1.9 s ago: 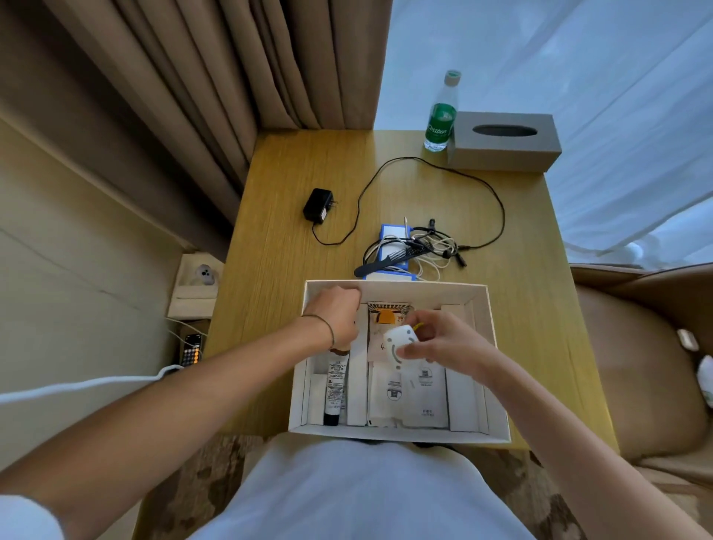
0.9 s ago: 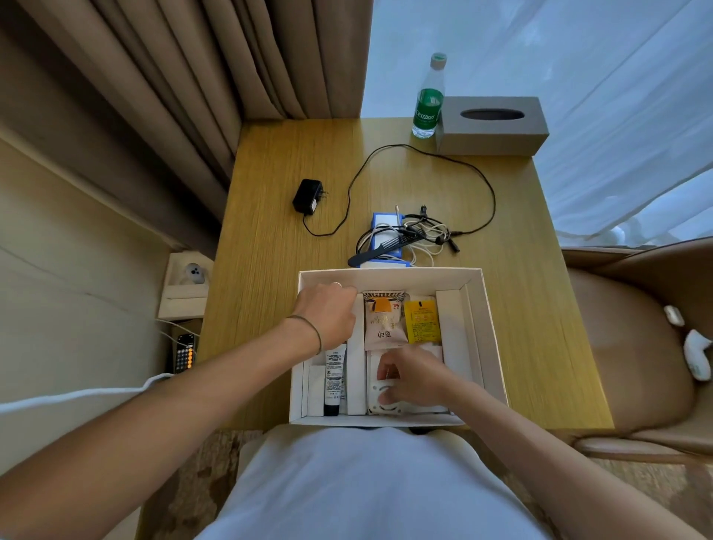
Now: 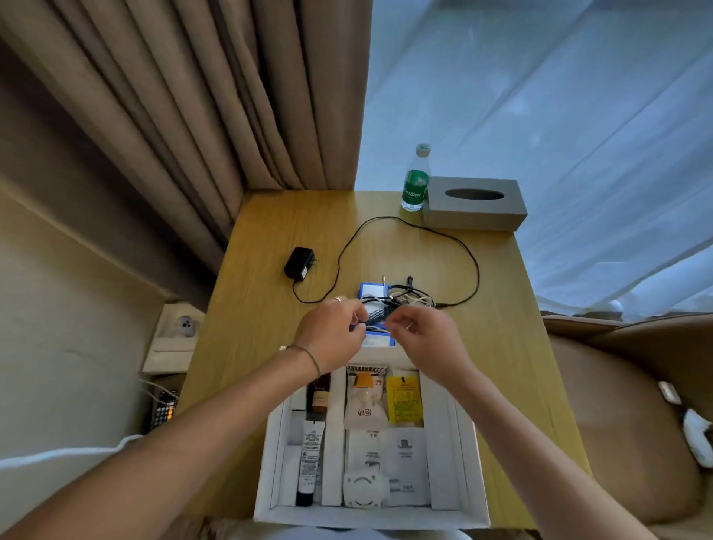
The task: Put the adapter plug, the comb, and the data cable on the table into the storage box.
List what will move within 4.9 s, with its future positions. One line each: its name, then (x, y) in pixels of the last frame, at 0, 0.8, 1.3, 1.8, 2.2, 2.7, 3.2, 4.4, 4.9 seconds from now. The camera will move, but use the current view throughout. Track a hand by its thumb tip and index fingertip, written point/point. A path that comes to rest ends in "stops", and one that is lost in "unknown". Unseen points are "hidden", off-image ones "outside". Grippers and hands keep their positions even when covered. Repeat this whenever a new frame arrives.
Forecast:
black comb: (384, 313) (388, 309) (381, 319) (372, 314) (379, 316) (391, 321) (378, 297) (335, 415) (329, 433)
white data cable: (412, 299) (412, 299) (412, 299) (402, 311) (404, 310) (440, 263) (453, 245) (411, 283) (402, 276)
left hand: (359, 320)/(365, 319) (370, 317)/(367, 306) (364, 301)/(371, 310) (363, 309)/(364, 315) (365, 315)/(370, 313) (384, 322)/(375, 310) (374, 297)/(372, 302) (330, 401)/(332, 401) (338, 384)/(331, 391)
right hand: (391, 322)/(383, 323) (437, 308)/(428, 310) (439, 304)/(431, 306) (421, 303)/(409, 290) (422, 307)/(422, 309) (439, 270)/(437, 271) (443, 247)/(434, 250) (400, 286)/(394, 295) (400, 281)/(393, 306)

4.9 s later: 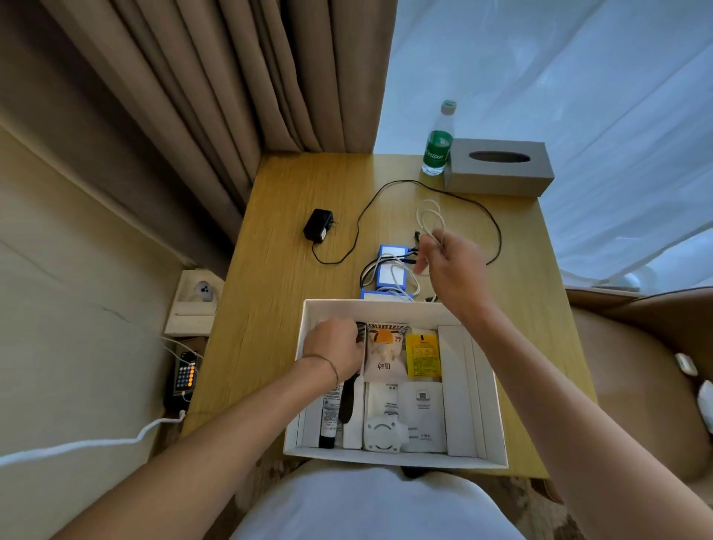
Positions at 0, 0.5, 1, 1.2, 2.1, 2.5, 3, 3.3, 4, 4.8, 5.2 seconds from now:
black comb: (351, 384) (356, 344) stops
white data cable: (428, 230) (395, 207) (344, 191) (350, 194) (317, 182) (352, 194) (318, 152) (302, 177) (327, 178) (331, 211) (360, 244)
left hand: (360, 339)/(352, 346) (403, 172)/(422, 188) (300, 76)/(329, 118) (360, 131)/(338, 159) (273, 80)/(301, 123) (382, 203)/(351, 216) (291, 93)/(336, 131) (308, 88)/(319, 148) (310, 121)/(350, 153) (330, 161)/(358, 191) (354, 186)/(370, 265)
right hand: (425, 236)/(417, 261) (385, 206)/(389, 236) (391, 227)/(395, 250) (393, 197)/(399, 218) (341, 207)/(337, 238) (392, 143)/(392, 169) (340, 210)/(336, 235) (301, 242)/(308, 269) (362, 241)/(359, 254) (351, 266)/(350, 286) (397, 171)/(404, 196)

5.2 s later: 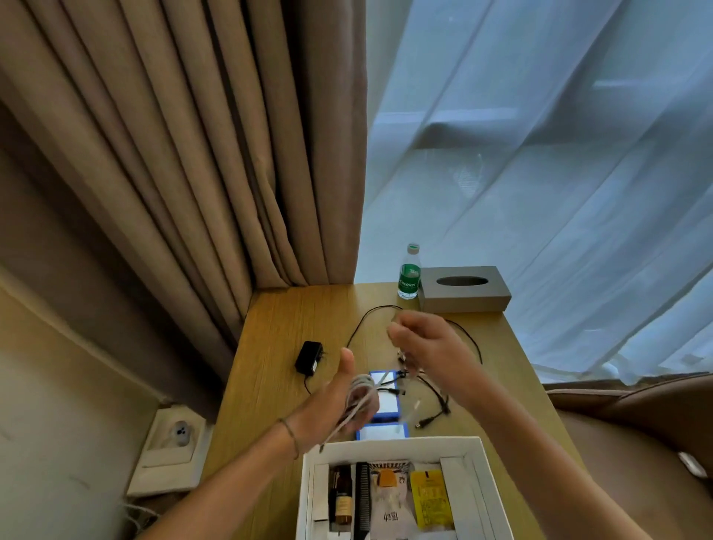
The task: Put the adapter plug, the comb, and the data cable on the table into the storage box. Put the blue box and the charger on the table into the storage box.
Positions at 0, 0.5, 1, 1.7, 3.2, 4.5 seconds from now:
white data cable: (360, 399) (319, 354) (357, 391) (343, 407) (437, 535) outside
left hand: (351, 348)/(370, 414) (308, 312)/(337, 334) (354, 350)/(371, 405) (338, 357)/(349, 384) (336, 480)/(345, 455) (373, 434)/(381, 417)
right hand: (385, 331)/(393, 353) (358, 394)/(359, 409) (360, 356)/(369, 372) (383, 432)/(355, 421) outside (426, 390)/(416, 395)

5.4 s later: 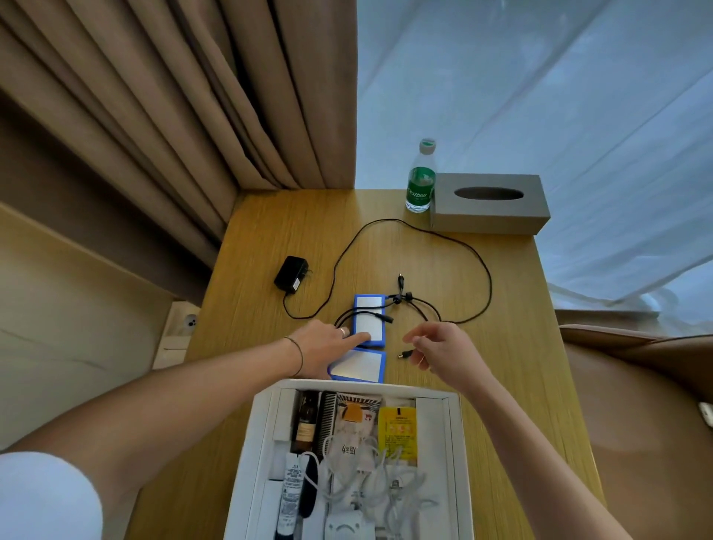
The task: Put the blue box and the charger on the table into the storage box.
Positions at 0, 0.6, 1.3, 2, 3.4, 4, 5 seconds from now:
blue box with black leads: (358, 365) (352, 346) (361, 344) (360, 459) (365, 485) (374, 485) (377, 484)
left hand: (338, 379)/(367, 328) (345, 343)/(341, 328) (313, 336)/(317, 302) (319, 348)/(321, 370) (359, 431)/(358, 439) (379, 456)/(397, 456) (379, 395)/(385, 375)
right hand: (417, 335)/(404, 340) (413, 340)/(399, 345) (383, 331)/(373, 327) (385, 451)/(377, 428) (408, 455)/(398, 442) (422, 442)/(415, 436) (410, 343)/(396, 344)

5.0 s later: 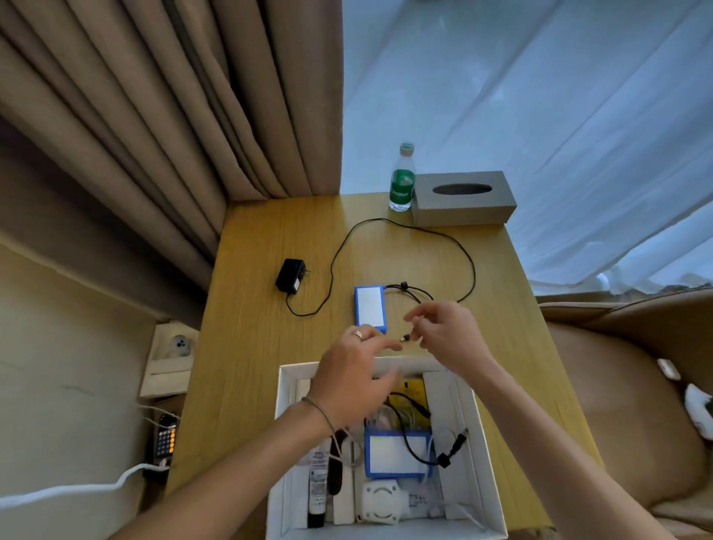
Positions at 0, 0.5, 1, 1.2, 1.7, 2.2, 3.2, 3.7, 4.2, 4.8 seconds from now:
blue box with black leads: (370, 307) (370, 312) (368, 314) (369, 309) (375, 282) (382, 293) (417, 400) (413, 392) (411, 394) (403, 396)
left hand: (398, 362)/(400, 346) (384, 308)/(361, 281) (389, 313)/(361, 287) (390, 310)/(367, 279) (402, 283)/(375, 240) (395, 313)/(378, 253) (409, 426)/(436, 373) (402, 412)/(432, 370) (405, 403)/(416, 386) (296, 302)/(305, 295)
right hand: (417, 317)/(404, 319) (422, 292)/(406, 290) (431, 296)/(418, 295) (438, 289)/(424, 287) (429, 260)/(434, 237) (465, 306)/(469, 264) (441, 490)/(436, 482) (459, 489)/(451, 495) (429, 456)/(420, 457) (371, 304)/(355, 304)

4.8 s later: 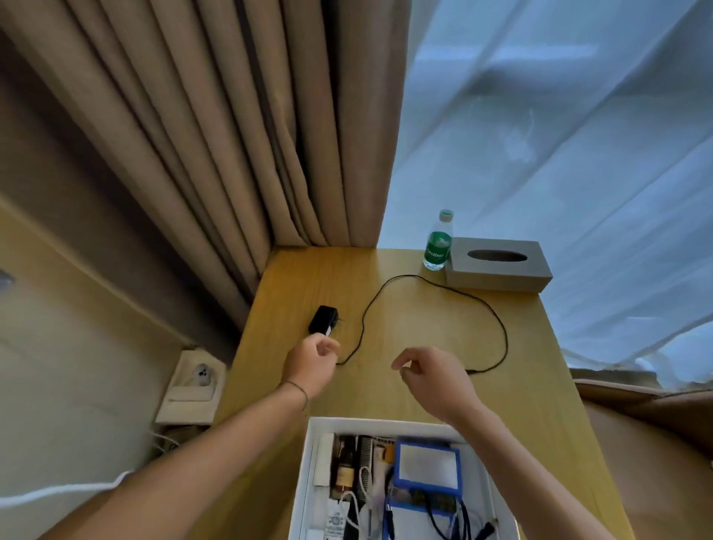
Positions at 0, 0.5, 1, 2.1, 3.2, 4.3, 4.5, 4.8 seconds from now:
black charger with cord: (323, 321) (323, 321) (324, 314) (367, 353) (406, 400) (397, 383) (370, 357) (374, 417)
left hand: (331, 353)/(341, 347) (315, 346)/(311, 356) (335, 320)/(317, 318) (356, 365)/(363, 335) (386, 408)/(403, 366) (383, 421)/(389, 368) (368, 384)/(359, 345) (355, 420)/(371, 389)
right hand: (406, 366)/(390, 364) (379, 350)/(364, 353) (379, 340)/(366, 343) (402, 325)/(411, 343) (409, 351)/(412, 369) (401, 397)/(397, 410) (373, 414)/(362, 426) (394, 373)/(393, 393)

